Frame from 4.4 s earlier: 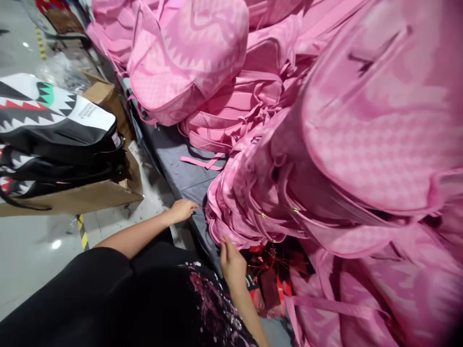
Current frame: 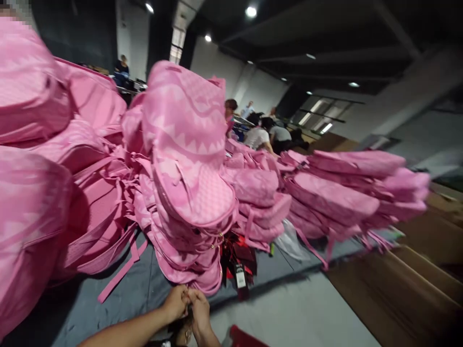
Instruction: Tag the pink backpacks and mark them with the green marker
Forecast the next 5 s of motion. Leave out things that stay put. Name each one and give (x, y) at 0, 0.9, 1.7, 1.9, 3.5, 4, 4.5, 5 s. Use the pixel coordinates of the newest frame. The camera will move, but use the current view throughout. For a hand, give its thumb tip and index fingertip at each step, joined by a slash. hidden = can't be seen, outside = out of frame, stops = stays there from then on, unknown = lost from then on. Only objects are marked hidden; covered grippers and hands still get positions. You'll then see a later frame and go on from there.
black hang tag with white barcode label: hidden hidden hidden hidden hidden hidden (268, 296) outside

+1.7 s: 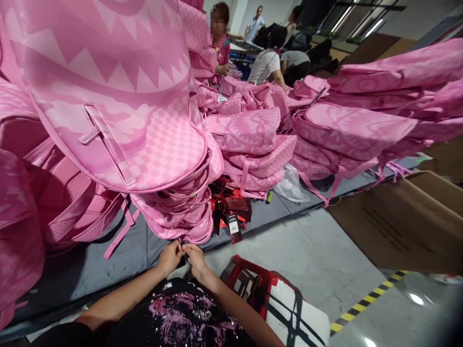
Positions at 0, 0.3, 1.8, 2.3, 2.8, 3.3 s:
black hang tag with white barcode label: hidden hidden hidden hidden (247, 240) (161, 289)
left hand: (182, 251)/(182, 252) (183, 252)/(184, 254) (225, 226)/(225, 225) (228, 194)/(233, 191) (257, 206)/(259, 203) (139, 255)/(146, 250)
right hand: (184, 243)/(183, 248) (187, 242)/(186, 248) (233, 205)/(230, 201) unknown

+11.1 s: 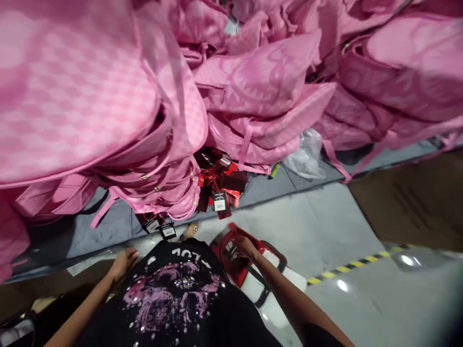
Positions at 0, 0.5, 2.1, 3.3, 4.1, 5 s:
black hang tag with white barcode label: hidden hidden hidden (75, 231) (117, 230) (120, 227)
left hand: (143, 249)/(139, 255) (162, 242)/(159, 241) (248, 170)/(244, 163) (100, 214)/(105, 214) (119, 199)/(125, 198) (122, 192)/(132, 188)
right hand: (232, 228)/(233, 236) (236, 236)/(239, 237) (255, 181)/(248, 185) (138, 201)/(142, 189) (140, 196)/(140, 187) (143, 193)/(150, 187)

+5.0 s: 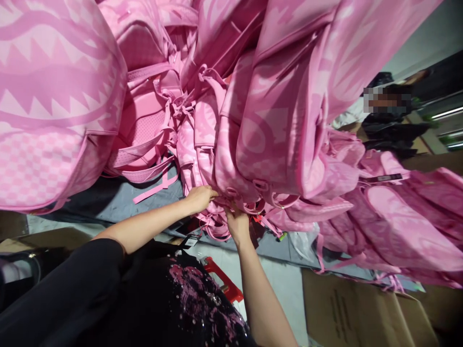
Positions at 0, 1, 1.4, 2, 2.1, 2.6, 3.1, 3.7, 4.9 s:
black hang tag with white barcode label: (192, 224) (192, 224) (194, 223) (208, 214) (206, 213) (210, 221) (216, 216) (214, 217) (220, 221)
left hand: (213, 197)/(218, 197) (216, 193)/(221, 195) (219, 198)/(224, 199) (214, 208)/(218, 201) (212, 210)/(220, 198) (222, 206)/(222, 209) (226, 207)/(224, 208) (224, 206)/(222, 208) (222, 210)/(221, 212)

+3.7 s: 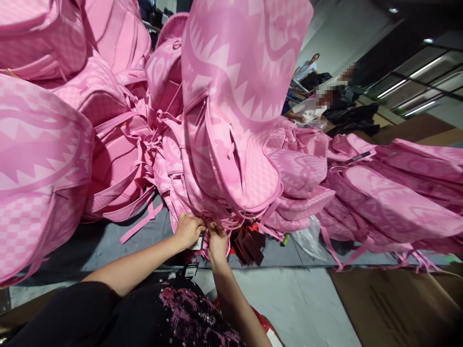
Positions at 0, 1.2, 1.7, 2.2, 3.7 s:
black hang tag with white barcode label: (198, 241) (205, 243) hidden hidden (208, 261)
left hand: (205, 226)/(205, 229) (205, 231)/(205, 233) (211, 220)/(212, 216) (202, 231)/(206, 228) (206, 231)/(205, 232)

